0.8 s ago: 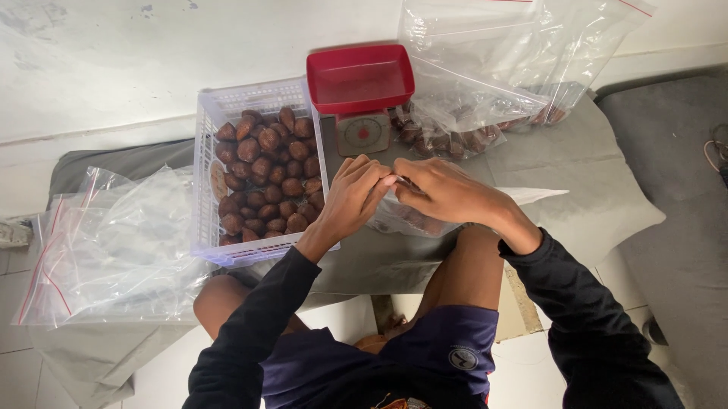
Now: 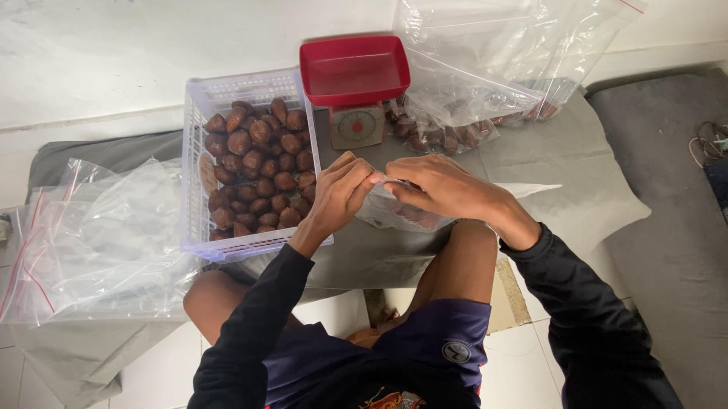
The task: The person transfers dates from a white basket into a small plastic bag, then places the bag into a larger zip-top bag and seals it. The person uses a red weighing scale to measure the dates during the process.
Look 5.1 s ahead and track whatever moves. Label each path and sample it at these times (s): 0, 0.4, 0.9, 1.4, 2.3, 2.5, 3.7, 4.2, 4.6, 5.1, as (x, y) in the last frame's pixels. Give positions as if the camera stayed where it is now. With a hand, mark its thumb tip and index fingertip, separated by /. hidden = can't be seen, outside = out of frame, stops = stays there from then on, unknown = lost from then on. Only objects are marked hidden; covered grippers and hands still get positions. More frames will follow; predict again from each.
left hand: (381, 174)/(367, 189) (380, 179)/(377, 183) (373, 176)/(370, 185) (383, 169)/(367, 182) (382, 175)/(371, 186) (380, 183)/(373, 184) (379, 164)/(368, 172) (395, 167)/(379, 182) (388, 177)/(372, 183) (391, 181)/(370, 183)
right hand: (396, 186)/(383, 190) (399, 180)/(395, 188) (391, 187)/(397, 196) (389, 179)/(377, 175) (404, 188)/(400, 192) (403, 186)/(406, 189) (403, 182)/(396, 182) (407, 173)/(407, 178) (400, 186)/(408, 190) (415, 194)/(413, 195)

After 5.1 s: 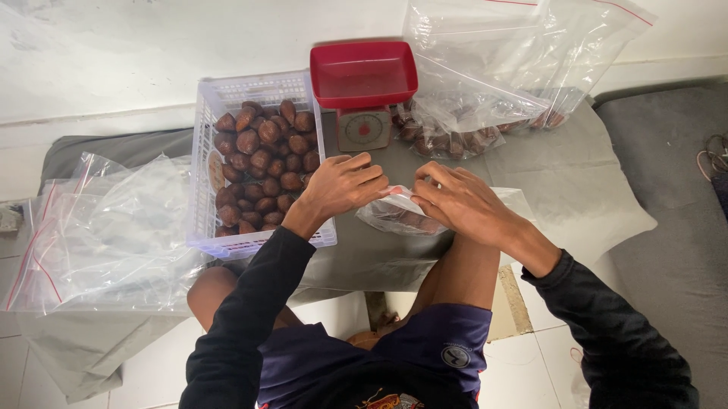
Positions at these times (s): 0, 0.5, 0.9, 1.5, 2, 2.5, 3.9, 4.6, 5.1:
clear zip-top bag with a few dates: (409, 211) (412, 208) (414, 203) (420, 199) (423, 196) (428, 195) (490, 142) (492, 115) (494, 121)
left hand: (396, 184)/(376, 185) (389, 176)/(371, 176) (381, 168)/(362, 172) (368, 166)/(351, 173) (364, 160)/(350, 166) (365, 156)/(346, 163) (454, 92)/(422, 109) (461, 60)/(457, 74) (451, 164)/(486, 138)
right hand: (420, 198)/(417, 199) (434, 197)/(431, 197) (457, 198)/(454, 198) (497, 198)/(498, 197) (517, 196)/(519, 187) (534, 191)/(540, 181) (617, 99)/(621, 105) (552, 89)/(594, 60) (464, 178)/(484, 128)

